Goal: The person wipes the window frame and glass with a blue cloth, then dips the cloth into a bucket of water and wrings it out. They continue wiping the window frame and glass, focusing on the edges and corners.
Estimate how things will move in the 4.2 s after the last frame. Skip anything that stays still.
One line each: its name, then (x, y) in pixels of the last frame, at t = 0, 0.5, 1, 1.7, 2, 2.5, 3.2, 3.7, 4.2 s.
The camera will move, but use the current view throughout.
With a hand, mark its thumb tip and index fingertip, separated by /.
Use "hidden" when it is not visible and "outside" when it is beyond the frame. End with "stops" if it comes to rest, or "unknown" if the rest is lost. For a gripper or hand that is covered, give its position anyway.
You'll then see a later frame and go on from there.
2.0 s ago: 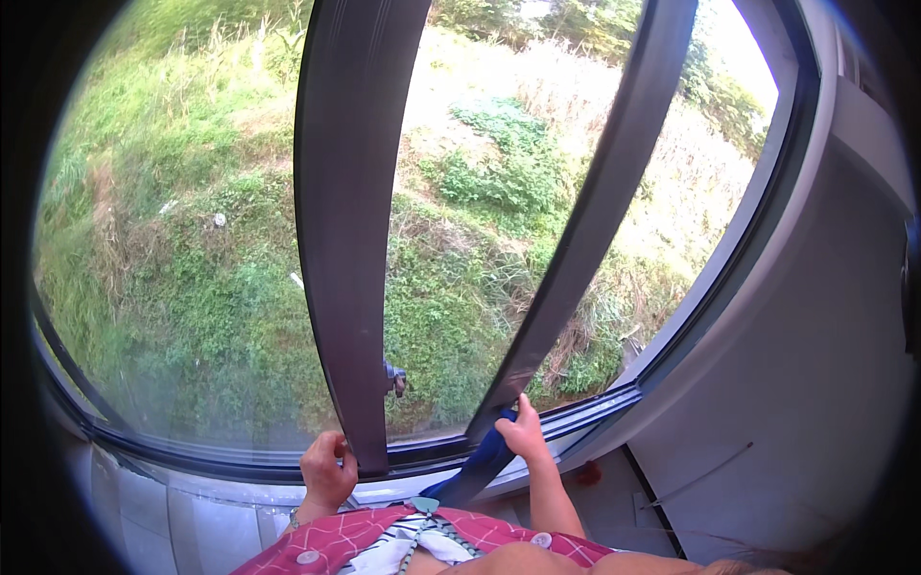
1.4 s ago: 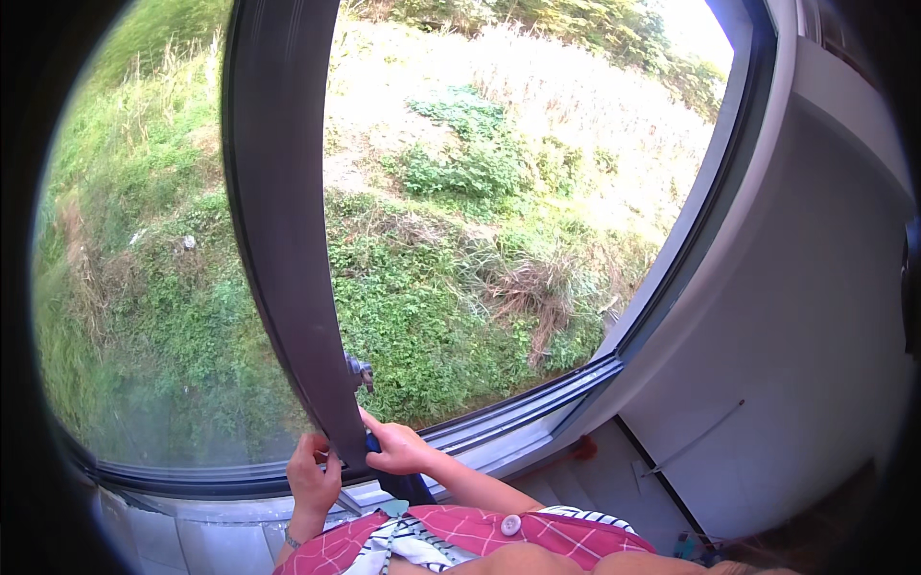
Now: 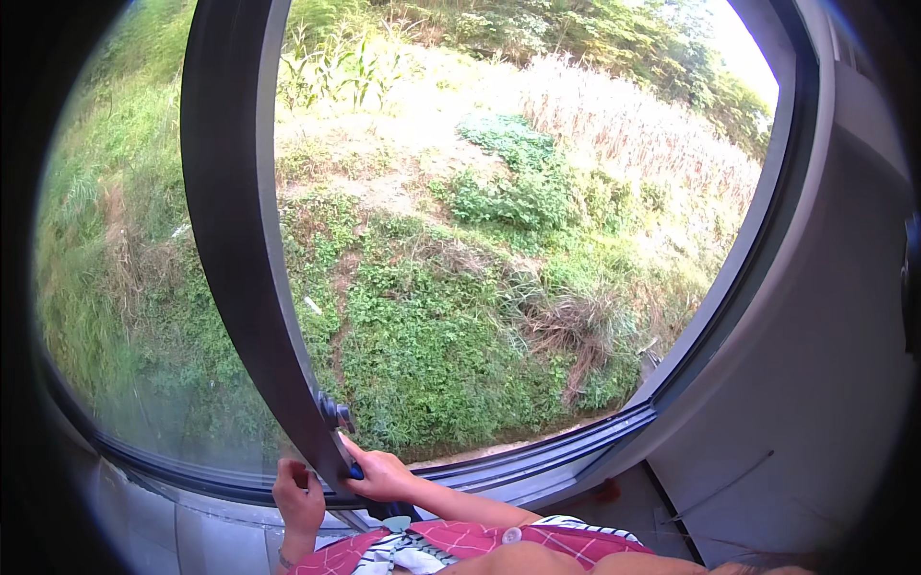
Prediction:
blue cloth: (377, 500) (357, 501) (338, 489) (357, 509) (364, 509) (365, 505) (379, 508) (366, 513) hidden
dark-framed sliding window pane: (281, 235) (211, 238) stops
left hand: (309, 473)/(301, 469) (290, 472)/(276, 465) (293, 479)/(276, 465) (313, 475)/(279, 468) (315, 476)/(283, 468) (334, 479)/(304, 466) (333, 473)/(309, 470) (347, 468)/(317, 469) (365, 464)/(334, 470)
right hand: (346, 481)/(344, 427) (312, 480)/(309, 430) (321, 481)/(322, 441) (317, 482)/(331, 467) (322, 485)/(334, 471) (337, 484)/(337, 466) (338, 486)/(336, 471) (356, 480)/(356, 473) (374, 471)/(366, 459)

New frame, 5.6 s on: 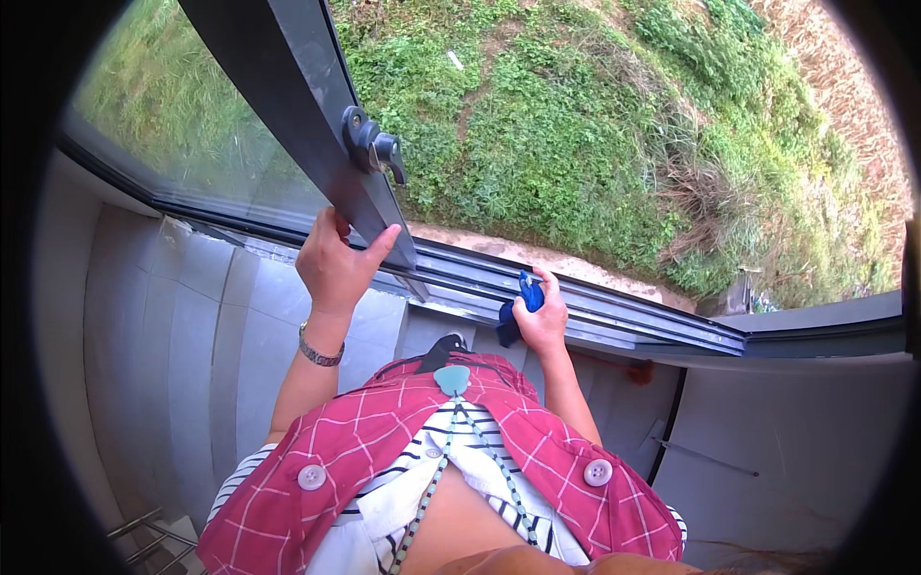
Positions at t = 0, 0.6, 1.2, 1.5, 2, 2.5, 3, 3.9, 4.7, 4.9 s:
blue cloth: (521, 305) (497, 290) (423, 302) (391, 304) (373, 325) (344, 309) (360, 294) (344, 289) (348, 293) (350, 297)
left hand: (390, 231)/(348, 222) (374, 219)/(340, 197) (389, 295)/(392, 277) (399, 316)/(406, 308) (354, 317)/(366, 305) (328, 278)/(334, 279) (330, 249)/(334, 253) (320, 255)/(328, 256) (334, 251)/(338, 254) (334, 248)/(339, 254)
right hand: (521, 299)/(537, 270) (501, 298)/(511, 266) (426, 324)/(427, 314) (404, 328)/(394, 313) (400, 310)/(400, 307) (409, 281)/(409, 271) (422, 317)/(424, 307) (351, 283)/(335, 251) stops

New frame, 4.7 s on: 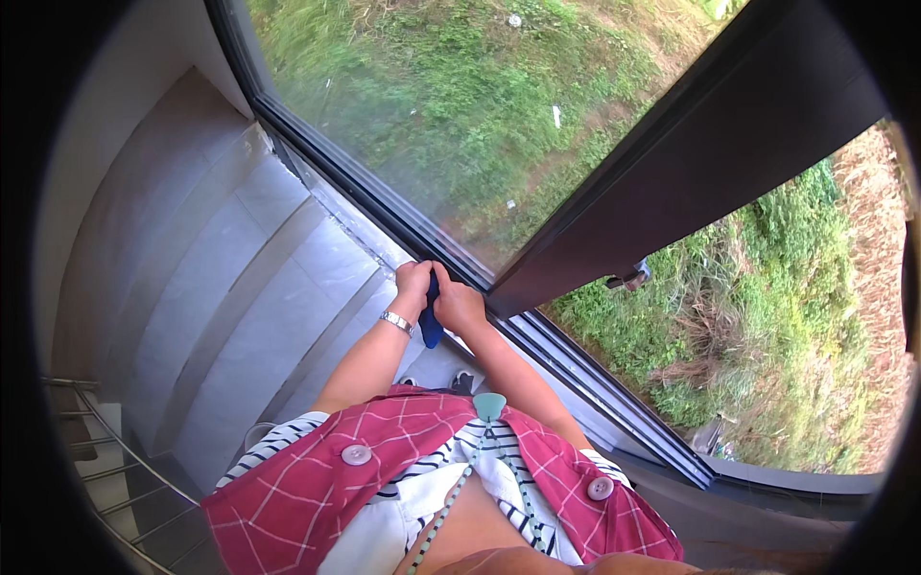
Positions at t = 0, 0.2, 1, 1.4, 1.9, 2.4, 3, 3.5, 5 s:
blue cloth: (430, 309) (428, 313) (433, 332) (435, 331) (432, 328) (429, 318) (420, 314) (427, 314) (437, 311)
left hand: (430, 262)/(432, 267) (431, 259)/(432, 267) (422, 258)/(421, 258) (427, 260)/(426, 261) (425, 263)/(424, 264) (426, 260)/(425, 256) (397, 261)/(410, 268) (420, 267)/(425, 269) (430, 260)/(423, 258)

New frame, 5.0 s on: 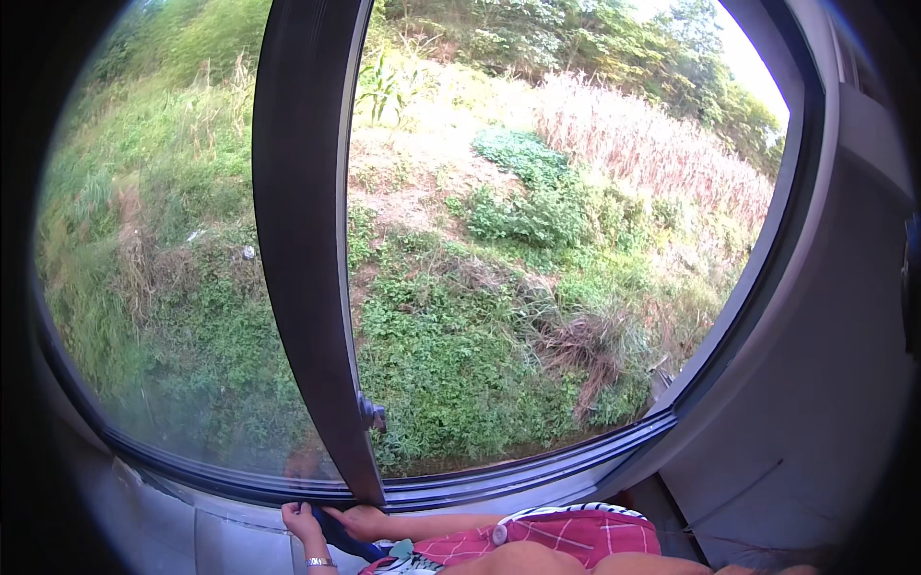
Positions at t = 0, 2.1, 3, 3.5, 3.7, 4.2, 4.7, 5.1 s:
blue cloth: (343, 535) (346, 526) (350, 546) (328, 534) (334, 541) (344, 538) (350, 514) (374, 521)
left hand: (307, 505)/(301, 507) (316, 512)/(316, 513) (334, 505)/(335, 507) (355, 508)/(357, 510) (353, 505)/(354, 507) (355, 507)/(356, 509) (339, 507)/(341, 510) (354, 515)/(357, 518)
right hand: (350, 528)/(321, 501) (389, 450)/(360, 414) (379, 446)/(353, 413) (382, 447)/(351, 423) (376, 447)/(356, 415) (380, 446)/(350, 423) (366, 455)/(345, 426) (364, 452)/(345, 420)

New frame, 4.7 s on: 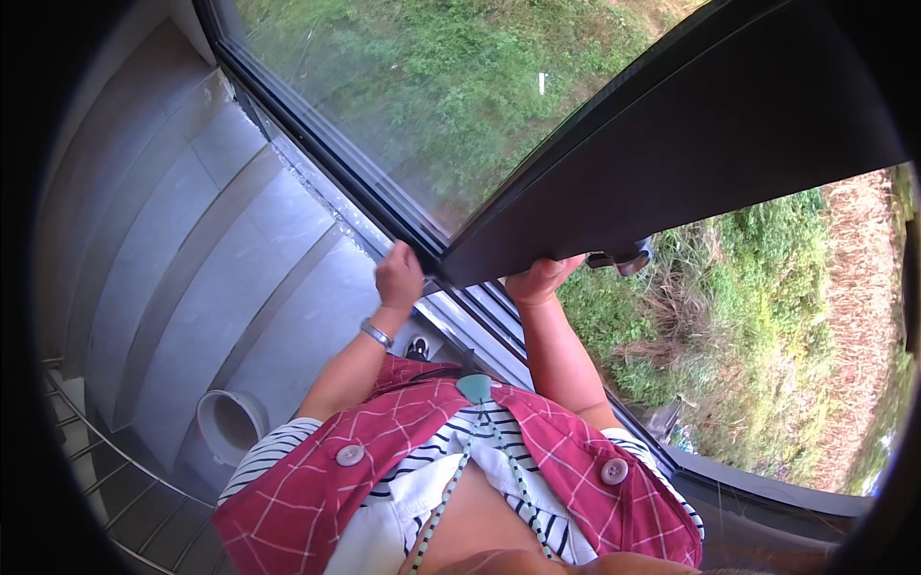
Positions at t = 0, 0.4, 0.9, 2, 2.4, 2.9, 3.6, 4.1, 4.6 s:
blue cloth: (419, 267) (433, 296) (404, 279) (430, 310) (455, 313) (412, 289) (426, 302) (434, 313) (454, 328)
left hand: (417, 252)/(415, 256) (422, 274)/(420, 277) (407, 260)/(405, 251) (436, 274)/(431, 272) (462, 302)/(458, 306) (407, 268)/(404, 267) (425, 264)/(423, 259) (435, 276)/(434, 270) (467, 307)/(468, 302)
right hand: (534, 266)/(536, 203) (536, 261)/(541, 197) (475, 261)/(523, 200) (523, 247)/(547, 196) (519, 247)/(539, 189) (518, 248)/(550, 187) (527, 254)/(549, 185) stops

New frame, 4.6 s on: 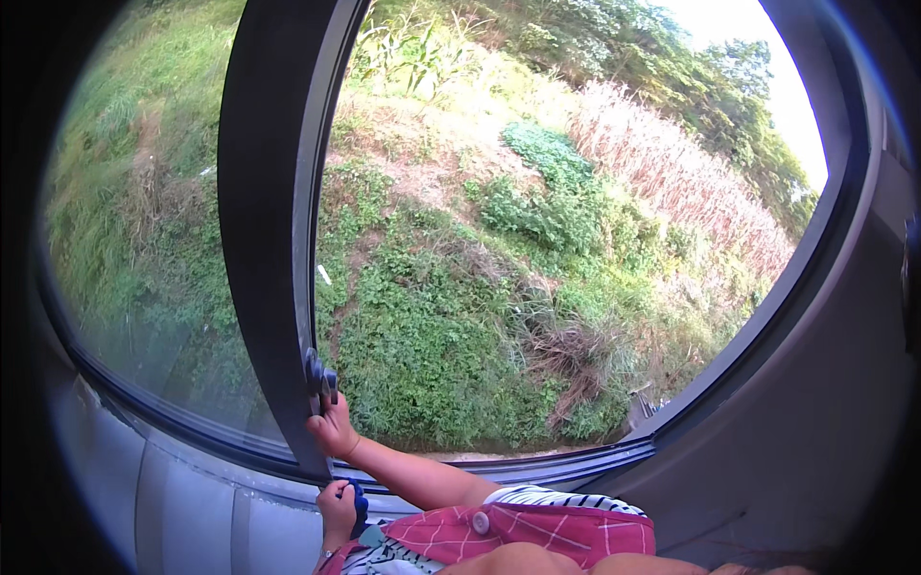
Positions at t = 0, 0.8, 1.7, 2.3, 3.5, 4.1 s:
blue cloth: (355, 507) (325, 526) (340, 508) (315, 517) (319, 513) (338, 521)
left hand: (350, 487)/(349, 483) (316, 527)/(314, 524) (319, 495)/(313, 490) (282, 491)/(275, 485) (334, 516)/(340, 504) (335, 508)/(340, 512)
right hand: (307, 417)/(303, 375) (310, 438)/(313, 391) (371, 520)/(355, 509) (398, 533)/(399, 525) (324, 495)/(329, 500) (342, 503)/(344, 506)

